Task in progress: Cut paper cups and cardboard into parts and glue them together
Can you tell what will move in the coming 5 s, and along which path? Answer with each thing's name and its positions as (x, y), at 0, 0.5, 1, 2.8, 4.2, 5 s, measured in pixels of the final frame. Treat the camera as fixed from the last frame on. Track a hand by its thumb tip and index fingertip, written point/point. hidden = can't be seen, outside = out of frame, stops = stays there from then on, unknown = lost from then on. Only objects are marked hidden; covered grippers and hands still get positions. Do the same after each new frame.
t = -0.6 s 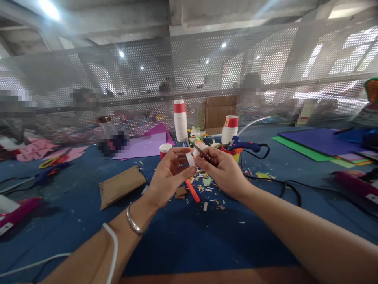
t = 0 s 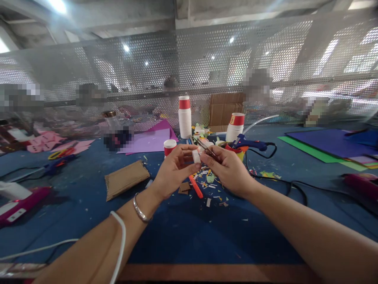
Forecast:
small metal snips: (207, 150) (206, 153) (210, 146) (252, 86) (254, 94) (243, 102)
white paper cup base: (196, 156) (195, 157) (175, 150) hidden hidden hidden
red and white paper cup: (205, 144) (205, 144) (205, 144) (230, 103) (233, 119) (233, 119)
left hand: (203, 166)/(198, 151) (201, 167)/(197, 151) (180, 151)/(178, 143) (167, 150)/(169, 141) (171, 153)/(172, 144) (171, 154)/(172, 142)
right hand: (200, 155)/(204, 163) (197, 158)/(201, 164) (206, 152)/(213, 161) (240, 95)/(238, 97) (240, 100)/(242, 97) (241, 105)/(240, 106)

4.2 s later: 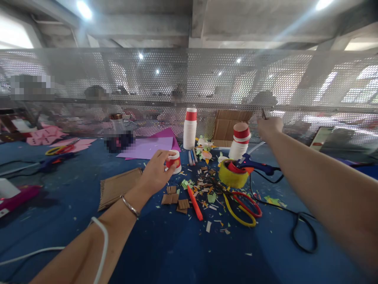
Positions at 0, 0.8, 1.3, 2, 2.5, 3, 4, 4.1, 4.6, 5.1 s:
small metal snips: (263, 115) (252, 121) (206, 144) (192, 156) (201, 149) (220, 158) (207, 175) stops
red and white paper cup: (173, 161) (174, 161) (178, 156) (143, 141) (168, 145) (190, 154) (197, 154) (197, 155) (198, 155) (200, 156)
red and white paper cup: hidden hidden hidden (178, 163) (185, 157) stops
left hand: (174, 164)/(177, 155) (174, 165)/(177, 153) (173, 152)/(169, 149) (141, 137)/(131, 135) (167, 148)/(158, 146) (185, 157)/(180, 156) (195, 166)/(187, 154) (195, 165)/(187, 154) (195, 166)/(190, 156) (197, 171)/(191, 156)
right hand: (248, 119)/(250, 116) (249, 124)/(248, 125) (202, 148)/(204, 151) (186, 156)/(186, 156) (195, 151)/(196, 155) (220, 160)/(216, 173) (210, 175)/(212, 190) stops

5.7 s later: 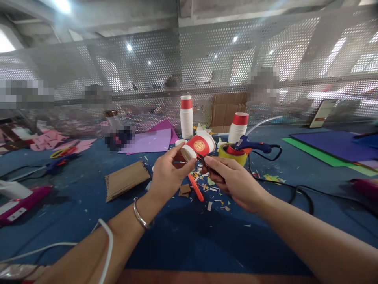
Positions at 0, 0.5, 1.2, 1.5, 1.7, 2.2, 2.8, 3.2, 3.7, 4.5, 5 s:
red and white paper cup: (199, 146) (201, 150) (205, 149) (205, 148) (205, 146) (206, 145) (207, 146) (206, 147) (206, 144) (206, 145) (204, 143)
left hand: (197, 161)/(190, 142) (199, 163)/(198, 151) (203, 164)/(199, 150) (201, 165)/(196, 143) (201, 166)/(196, 141) (200, 158)/(195, 147) (203, 164)/(197, 148) (203, 167)/(197, 143) (197, 154)/(193, 150) (203, 164)/(195, 150) (198, 156)/(186, 147)
right hand: (203, 155)/(204, 171) (203, 157)/(205, 173) (207, 157)/(207, 176) (209, 157)/(207, 175) (209, 157)/(208, 175) (207, 159)/(208, 176) (209, 162)/(213, 180) (208, 161)/(213, 180) (207, 158)/(210, 176) (209, 161)/(214, 180) (207, 158)/(210, 177)

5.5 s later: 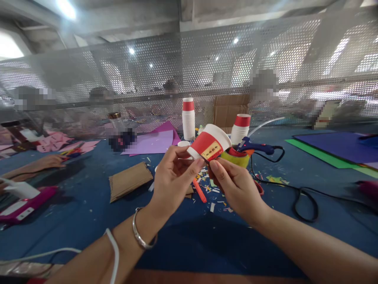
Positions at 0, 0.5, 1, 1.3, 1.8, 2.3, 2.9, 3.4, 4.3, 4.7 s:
left hand: (204, 160)/(195, 152) (206, 169)/(197, 152) (205, 161)/(198, 155) (207, 169)/(199, 154) (203, 158)/(192, 150) (201, 156)/(194, 154) (204, 160)/(196, 155) (205, 162)/(195, 153) stops
right hand: (210, 162)/(216, 181) (211, 162)/(215, 180) (211, 163)/(216, 181) (212, 163)/(217, 181) (210, 162)/(214, 179) (209, 160)/(208, 174) (209, 161)/(214, 179) (208, 159)/(210, 176) stops

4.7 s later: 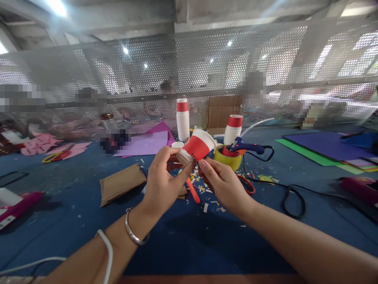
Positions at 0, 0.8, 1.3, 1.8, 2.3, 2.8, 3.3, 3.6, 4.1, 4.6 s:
small metal snips: (197, 163) (198, 162) (197, 162) (198, 162) (198, 162) (199, 162) (198, 157) (198, 160) (199, 161) (202, 150)
right hand: (198, 160)/(201, 176) (199, 159)/(204, 176) (199, 159)/(204, 177) (199, 159)/(205, 178) (199, 159)/(204, 176) (199, 159)/(202, 176) (202, 156)/(203, 173) (199, 160)/(205, 175) (199, 161)/(203, 175) (206, 153)/(207, 169)

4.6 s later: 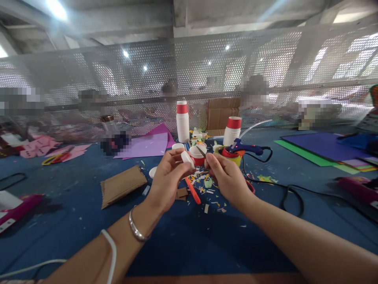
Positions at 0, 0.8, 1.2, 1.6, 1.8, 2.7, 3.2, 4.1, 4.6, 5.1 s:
small metal snips: (202, 151) (207, 155) (195, 156) (205, 141) (205, 145) (229, 119) (244, 103) (204, 149) (215, 161) (214, 158)
red and white paper cup: (197, 155) (197, 155) (196, 156) (187, 155) (188, 159) (216, 122) (236, 112) (230, 123) stops
white paper cup base: (188, 160) (160, 150) (158, 149) (165, 158) (167, 162) (168, 167) (170, 164) (188, 167) (203, 171) (201, 174)
left hand: (191, 162)/(185, 153) (159, 147)/(157, 141) (158, 147)/(156, 139) (172, 159)/(171, 153) (179, 161)/(178, 162) (176, 152)/(171, 154) (180, 159)/(172, 152) (197, 183)/(192, 157) (198, 159)/(207, 162) (201, 173)/(203, 163)
right hand: (206, 155)/(208, 171) (206, 159)/(207, 161) (199, 158)/(198, 158) (199, 147)/(203, 153) (200, 150)/(206, 156) (223, 125)/(222, 123) (237, 106)/(240, 107) (200, 156)/(202, 158) (205, 163)/(210, 168) (207, 161)/(209, 167)

